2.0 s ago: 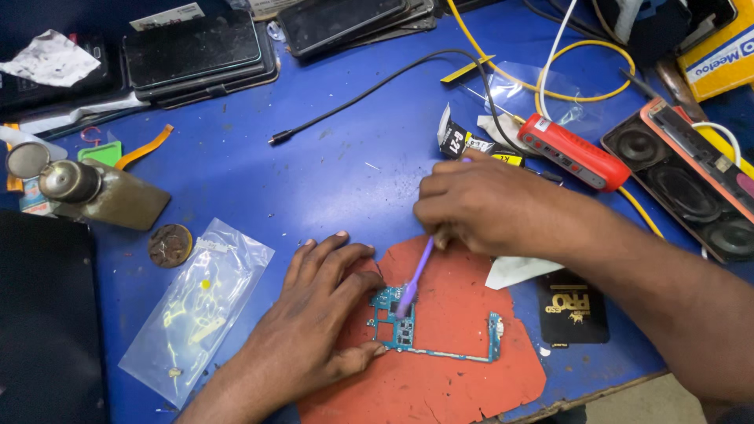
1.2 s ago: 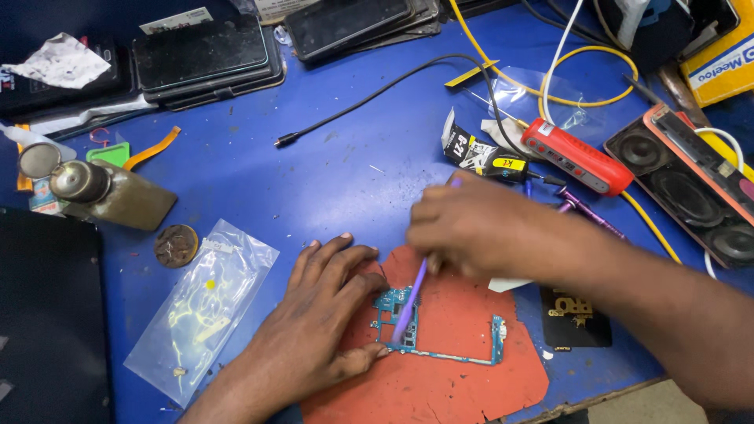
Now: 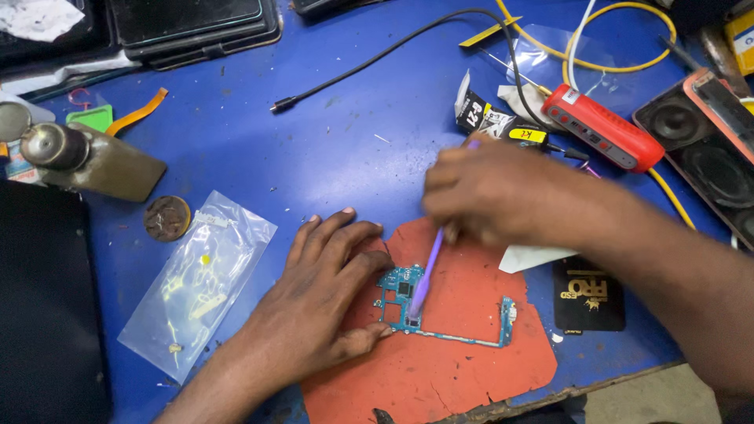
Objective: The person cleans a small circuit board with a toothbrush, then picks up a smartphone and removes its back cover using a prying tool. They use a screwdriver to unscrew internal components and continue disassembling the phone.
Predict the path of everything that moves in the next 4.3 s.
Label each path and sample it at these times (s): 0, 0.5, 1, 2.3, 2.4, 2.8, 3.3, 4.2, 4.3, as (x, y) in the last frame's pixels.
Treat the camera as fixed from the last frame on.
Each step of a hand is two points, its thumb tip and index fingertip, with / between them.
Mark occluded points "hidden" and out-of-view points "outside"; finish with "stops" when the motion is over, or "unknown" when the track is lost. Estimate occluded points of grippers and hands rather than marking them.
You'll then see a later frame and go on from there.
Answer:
purple toothbrush: (437, 247) (428, 260) (431, 222) (435, 223) (427, 257) (426, 274) (437, 230) (432, 263) (442, 234)
right hand: (452, 247)/(441, 234) (471, 246)/(453, 234) (437, 218)/(440, 211) (458, 217)/(455, 217) (454, 235)/(452, 233) (454, 254)/(441, 247) (455, 221)/(452, 217) (464, 254)/(454, 249) (466, 227)/(462, 226)

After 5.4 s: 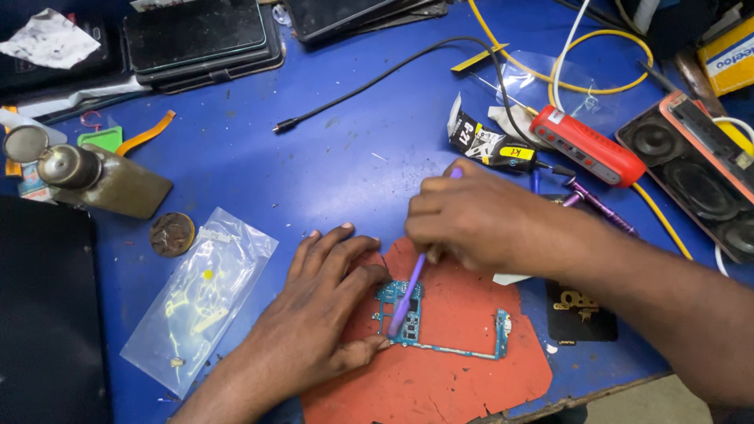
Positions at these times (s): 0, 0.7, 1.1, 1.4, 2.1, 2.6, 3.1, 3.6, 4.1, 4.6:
purple toothbrush: (418, 267) (423, 267) (437, 232) (430, 250) (429, 229) (410, 262) (430, 236) (425, 268) (435, 243) (422, 286)
right hand: (448, 245)/(446, 241) (453, 251)/(446, 245) (455, 227)/(447, 227) (451, 243)/(447, 235) (443, 225)/(444, 223) (436, 243)/(434, 241) (444, 226)/(442, 228) (460, 251)/(451, 248) (463, 241)/(449, 234) (447, 269)/(435, 260)

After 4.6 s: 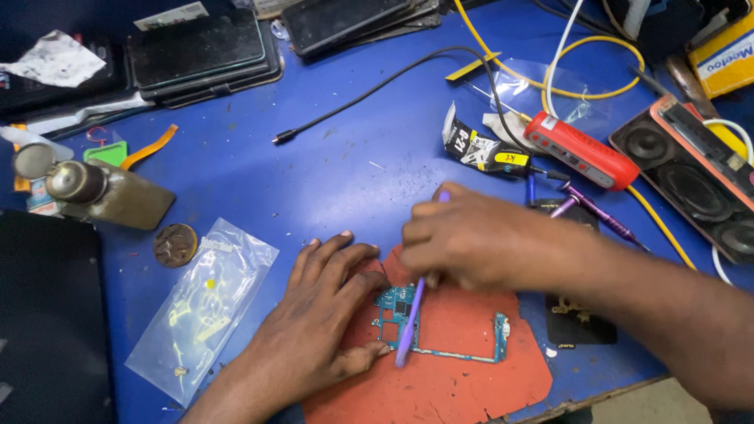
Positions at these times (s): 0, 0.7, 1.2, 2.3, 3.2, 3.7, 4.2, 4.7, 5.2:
purple toothbrush: (419, 290) (423, 282) (431, 257) (419, 284) (413, 275) (416, 261) (427, 257) (417, 297) (430, 260)
right hand: (443, 273)/(431, 264) (453, 269)/(442, 261) (463, 254)/(439, 244) (441, 265)/(424, 267) (445, 254)/(438, 250) (448, 245)/(442, 242) (440, 256)/(438, 250) (439, 275)/(430, 270) (447, 257)/(442, 252)

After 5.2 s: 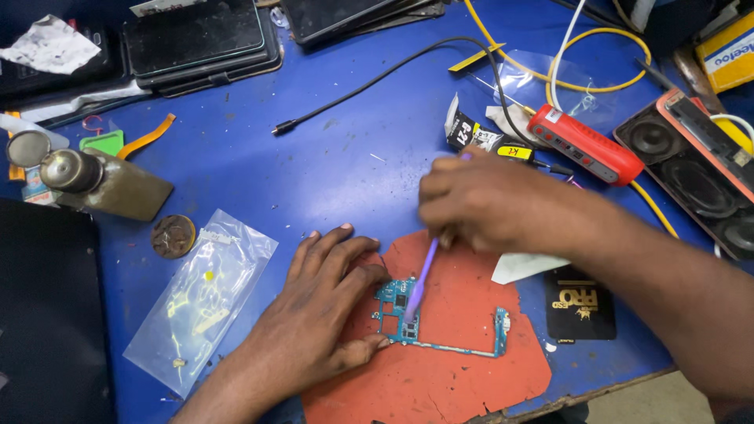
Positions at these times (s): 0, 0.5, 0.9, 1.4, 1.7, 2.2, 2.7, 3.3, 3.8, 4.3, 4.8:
purple toothbrush: (431, 251) (420, 283) (420, 289) (430, 262) (422, 277) (427, 259) (422, 276) (415, 267) (417, 243) (413, 254) (412, 252)
right hand: (448, 248)/(444, 243) (444, 263)/(438, 259) (443, 268)/(439, 261) (455, 255)/(439, 248) (455, 262)/(446, 259) (445, 259)/(435, 249) (446, 261)/(432, 256) (447, 245)/(440, 243) (441, 232)/(436, 235) (436, 243)/(427, 242) (433, 236)/(432, 237)

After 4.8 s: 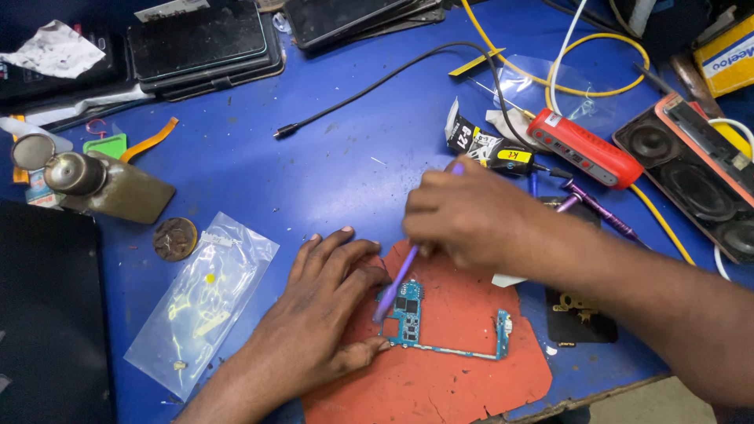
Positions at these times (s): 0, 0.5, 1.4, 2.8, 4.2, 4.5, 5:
purple toothbrush: (412, 254) (422, 241) (393, 302) (383, 312) (408, 275) (418, 254) (422, 214)
small teal circuit board: (411, 322) (411, 322) (389, 326) (385, 296) (381, 313) (365, 284) (333, 240)
left hand: (379, 350)/(379, 274) (378, 350)/(379, 274) (372, 358)/(369, 277) (354, 300)/(364, 264) (351, 302)/(360, 272) (346, 297)/(322, 249) (301, 222)/(250, 170)
right hand: (433, 239)/(432, 240) (431, 238)/(429, 233) (438, 261)/(433, 254) (419, 262)/(422, 256) (434, 230)/(426, 219) (439, 214)/(426, 199) (466, 184)/(429, 168)

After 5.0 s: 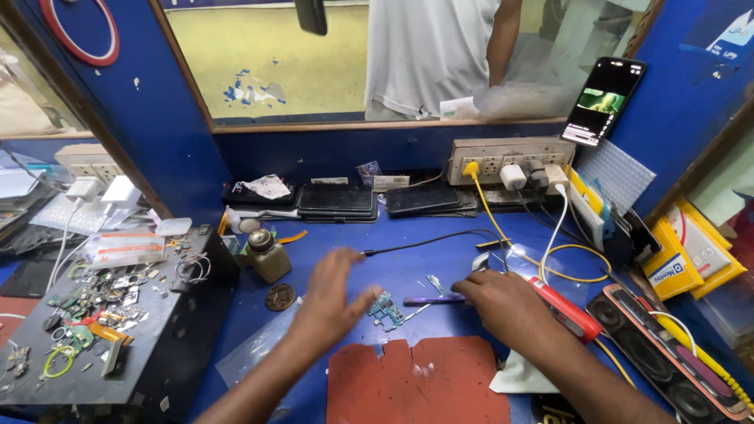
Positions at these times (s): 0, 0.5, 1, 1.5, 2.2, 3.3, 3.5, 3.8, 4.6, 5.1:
purple toothbrush: (450, 299) (449, 300) (438, 304) (430, 284) stops
black smartphone with faulty white screen: (310, 9) (310, 18) (341, 187) (406, 305) (367, 320) (392, 307) (390, 306) (390, 309) (395, 310) (412, 323)
left hand: (379, 291)/(360, 258) (339, 34)/(307, 11) (347, 205)/(357, 197) (394, 310)/(385, 292) (325, 284)/(382, 283) (374, 307)/(371, 292) (373, 306)/(371, 290) (374, 308)/(372, 286) (377, 308)/(376, 290) (396, 323)/(371, 265)
right hand: (478, 303)/(456, 288) (454, 335)/(430, 322) (448, 321)/(426, 309) (412, 338)/(402, 309) (418, 344)/(407, 332) (415, 345)/(411, 295) (413, 347)/(412, 287) (414, 347)/(410, 288) (414, 342)/(404, 300) (443, 304)/(397, 317)

